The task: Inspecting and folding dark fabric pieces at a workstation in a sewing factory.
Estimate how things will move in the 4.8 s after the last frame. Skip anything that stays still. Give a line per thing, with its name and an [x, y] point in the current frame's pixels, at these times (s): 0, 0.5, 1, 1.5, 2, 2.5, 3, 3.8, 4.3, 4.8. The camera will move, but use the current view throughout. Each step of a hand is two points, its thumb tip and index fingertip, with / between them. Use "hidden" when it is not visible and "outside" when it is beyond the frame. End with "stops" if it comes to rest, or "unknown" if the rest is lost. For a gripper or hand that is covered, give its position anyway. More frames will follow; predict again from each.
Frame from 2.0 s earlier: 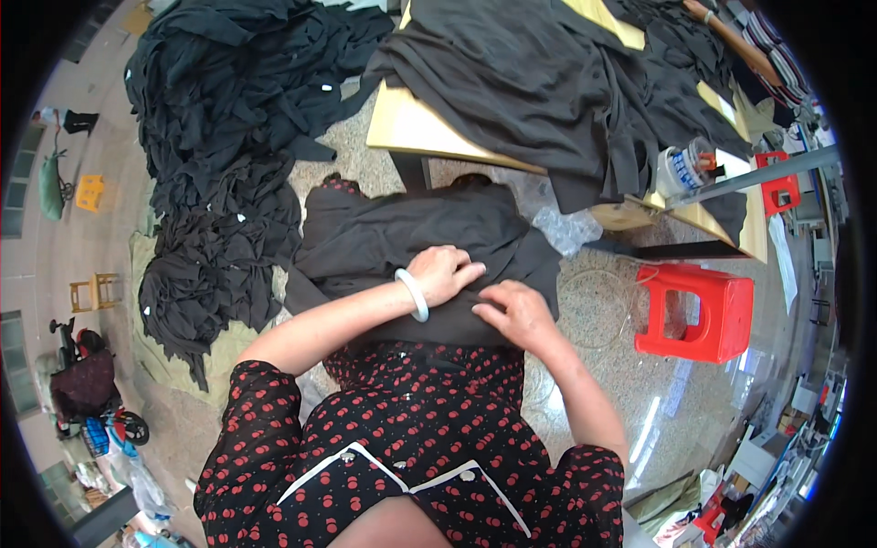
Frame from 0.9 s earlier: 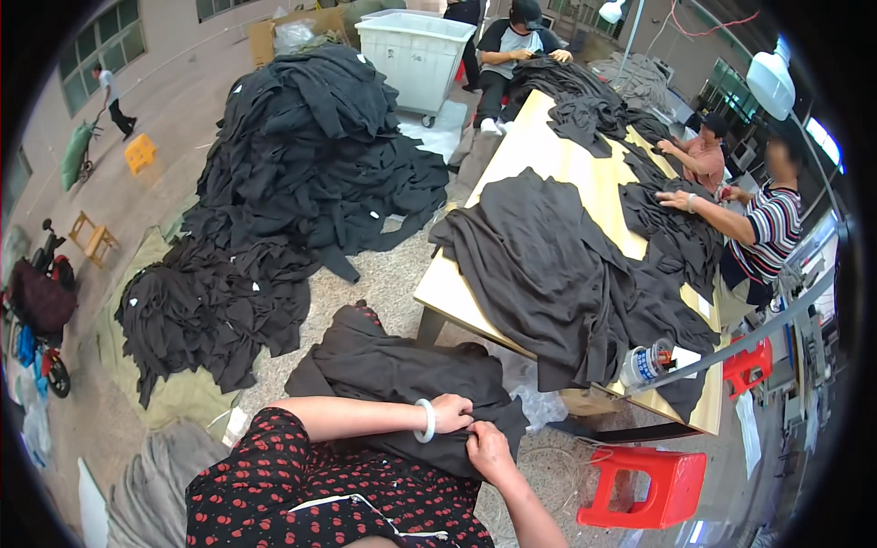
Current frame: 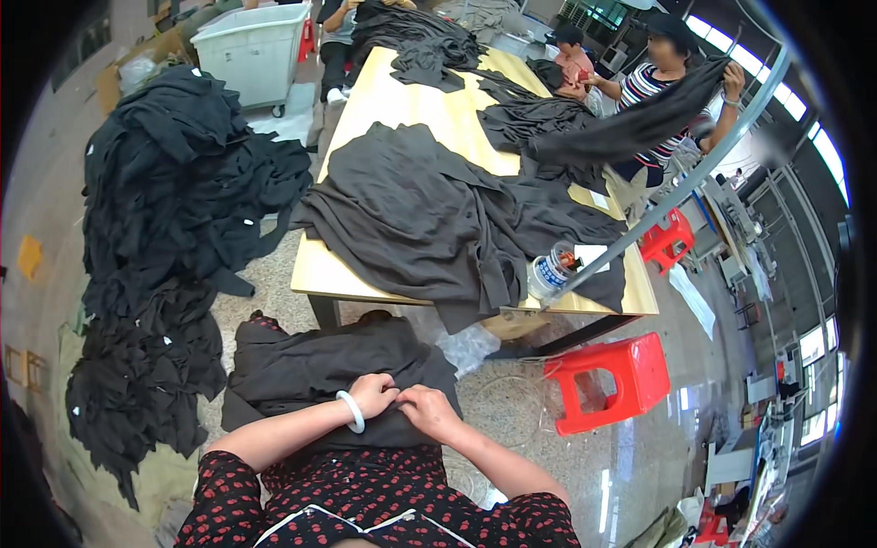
left hand: [397, 392]/[391, 390] [393, 392]/[383, 392] [392, 391]/[387, 397] [399, 395]/[392, 395] [393, 400]/[387, 398] [380, 392]/[382, 388] [376, 416]/[375, 407] [416, 387]/[409, 386] stops
right hand: [406, 406]/[402, 399] [406, 404]/[402, 399] [402, 402]/[401, 395] [409, 398]/[406, 393] [403, 399]/[402, 394] [401, 394]/[400, 387] [399, 414]/[402, 404] [426, 404]/[423, 398] [425, 400]/[426, 401] [423, 408]/[423, 402]

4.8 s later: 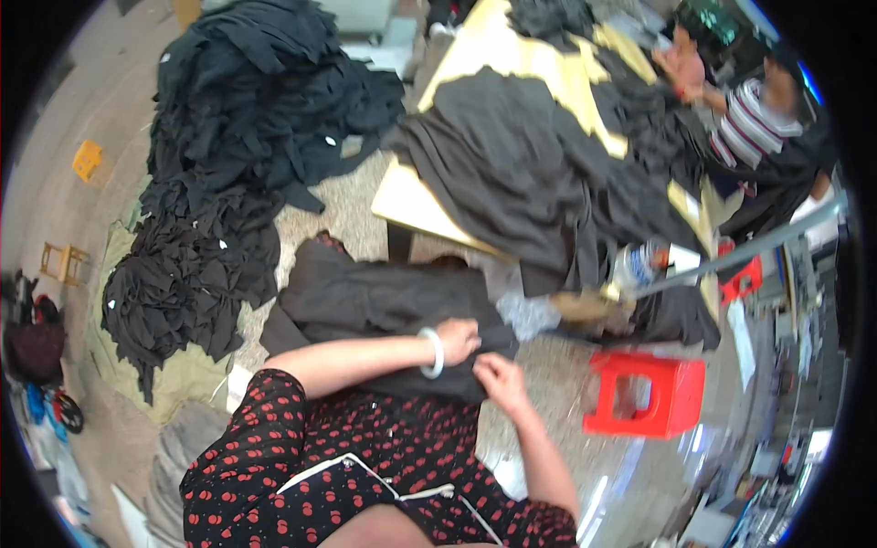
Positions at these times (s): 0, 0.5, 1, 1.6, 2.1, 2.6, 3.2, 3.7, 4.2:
dark grey buttoned garment: [391, 318] [405, 319] [409, 317] [407, 311] [406, 317] [402, 321] [401, 317] [251, 264] [86, 237]
left hand: [477, 343]/[470, 339] [474, 342]/[466, 338] [476, 340]/[468, 336] [477, 347]/[468, 348] [477, 360]/[466, 353] [470, 354]/[469, 350] [464, 360]/[474, 344] [178, 245]/[187, 240] [41, 217]/[32, 233]
right hand: [476, 368]/[477, 362] [480, 372]/[482, 366] [485, 354]/[481, 350] [484, 356]/[487, 348] [487, 360]/[486, 355] [486, 361]/[486, 355] [477, 367]/[475, 358] [485, 325]/[480, 313] [508, 325]/[508, 316]

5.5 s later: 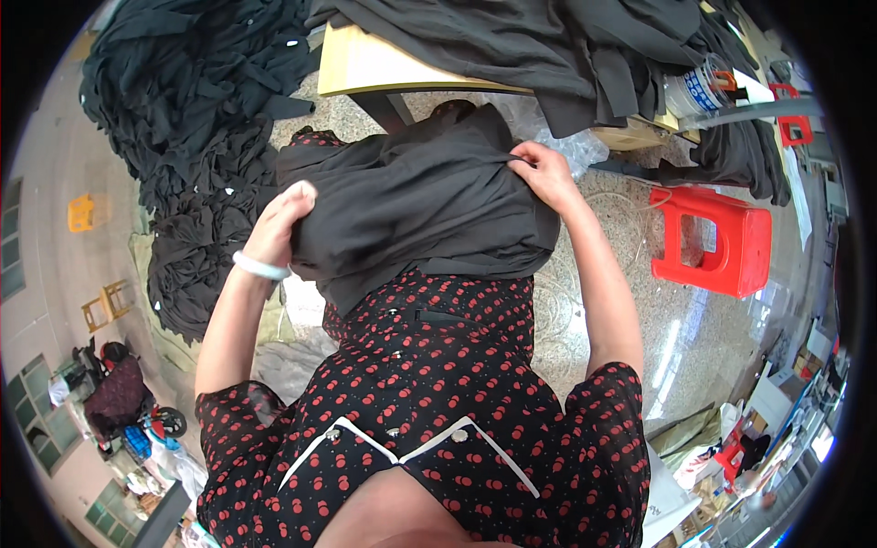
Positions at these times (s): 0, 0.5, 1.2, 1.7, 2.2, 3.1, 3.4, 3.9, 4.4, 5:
dark grey buttoned garment: [422, 203] [414, 242] [409, 257] [390, 245] [402, 225] [412, 217] [404, 202] [392, 209] [385, 210] [416, 204]
left hand: [310, 204]/[309, 208] [367, 300]/[355, 299] [371, 264]/[376, 222] [292, 294]/[286, 276] [422, 240]/[405, 240] [457, 226]/[439, 228] [461, 225]/[455, 221] [474, 221]/[463, 215] [468, 219]/[460, 213] [463, 220]/[456, 222]
right hand: [508, 168]/[510, 160] [560, 332]/[559, 325] [613, 209]/[611, 192] [643, 218]/[639, 203] [493, 186]/[505, 183] [470, 244]/[472, 236] [476, 236]/[477, 235] [483, 228]/[480, 225] [478, 223]/[474, 218] [469, 232]/[467, 226]

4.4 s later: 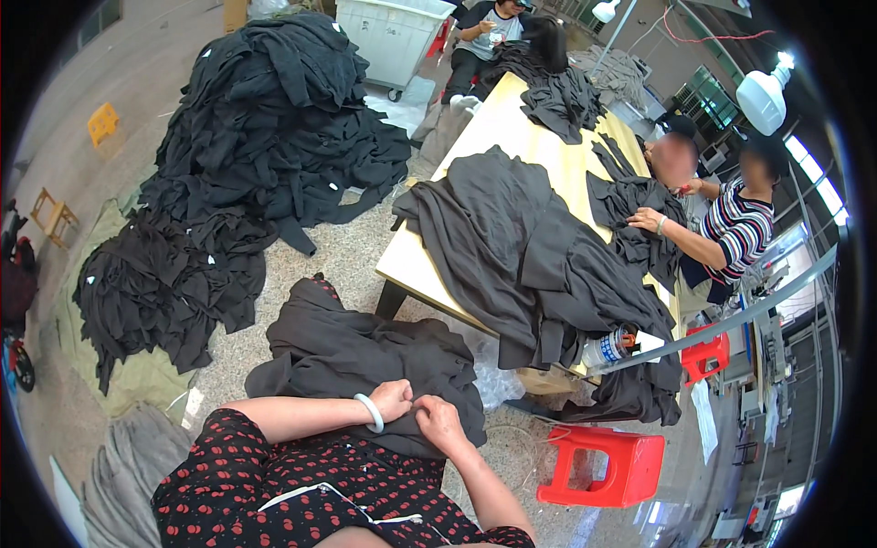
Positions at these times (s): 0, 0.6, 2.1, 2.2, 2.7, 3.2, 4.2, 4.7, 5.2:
dark grey buttoned garment: [373, 370] [387, 376] [378, 375] [376, 373] [378, 375] [384, 375] [387, 394] [400, 401] [405, 396]
left hand: [411, 405]/[406, 399] [407, 404]/[399, 405] [401, 398]/[400, 395] [399, 399]/[398, 397] [395, 402]/[392, 401] [426, 397]/[418, 384] [427, 384]/[423, 387] [438, 379]/[434, 374] [437, 356]/[441, 353]
right hand: [421, 410]/[418, 405] [413, 414]/[412, 409] [417, 405]/[418, 399] [412, 408]/[413, 403] [421, 416]/[425, 410] [444, 416]/[441, 410] [437, 394]/[437, 395] [453, 377]/[450, 381] [448, 372]/[446, 364]

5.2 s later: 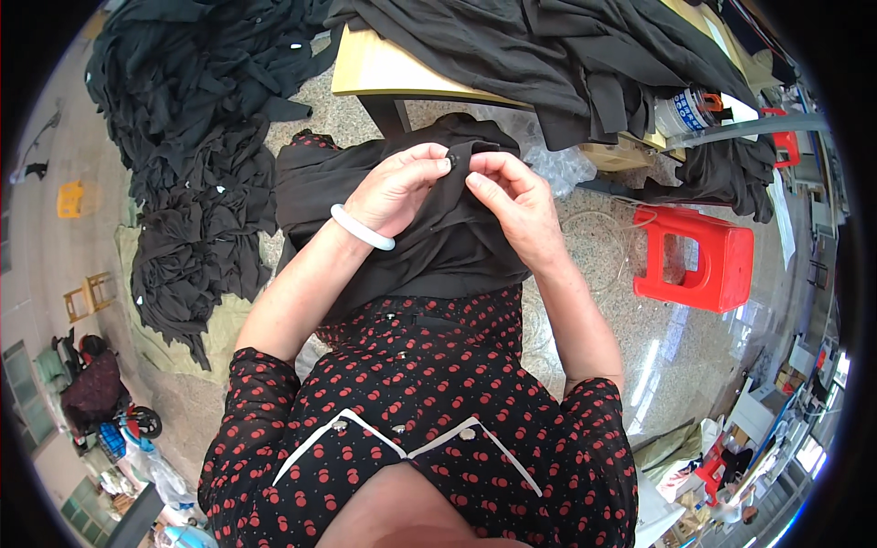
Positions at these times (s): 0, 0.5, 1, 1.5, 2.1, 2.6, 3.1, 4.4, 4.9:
dark grey buttoned garment: [425, 233] [449, 206] [473, 150] [510, 76] [578, 0] [564, 38] [573, 39] stops
left hand: [446, 164]/[453, 157] [478, 102]/[484, 107] [557, 16]/[557, 22] outside unknown
right hand: [472, 180]/[466, 169] [526, 109]/[532, 86] [586, 20]/[589, 12] outside unknown

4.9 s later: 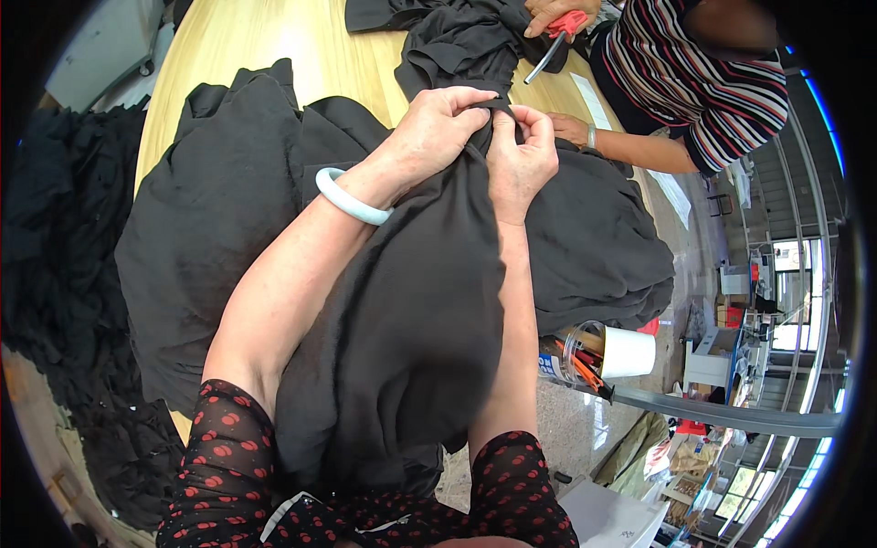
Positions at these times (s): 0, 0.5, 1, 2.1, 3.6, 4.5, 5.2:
dark grey buttoned garment: [404, 315] [411, 316] [410, 314] [368, 504] [310, 494] [320, 514] [320, 512]
left hand: [487, 113]/[494, 101] [487, 118]/[494, 114] [485, 117]/[489, 117] [308, 390]/[291, 373] [298, 463]/[288, 453] [317, 488]/[311, 490] [328, 496]/[329, 497]
right hand: [499, 110]/[510, 111] [501, 109]/[510, 115] [494, 107]/[506, 109] outside [338, 499]/[332, 488] [358, 518]/[352, 508] [354, 501]/[347, 497]

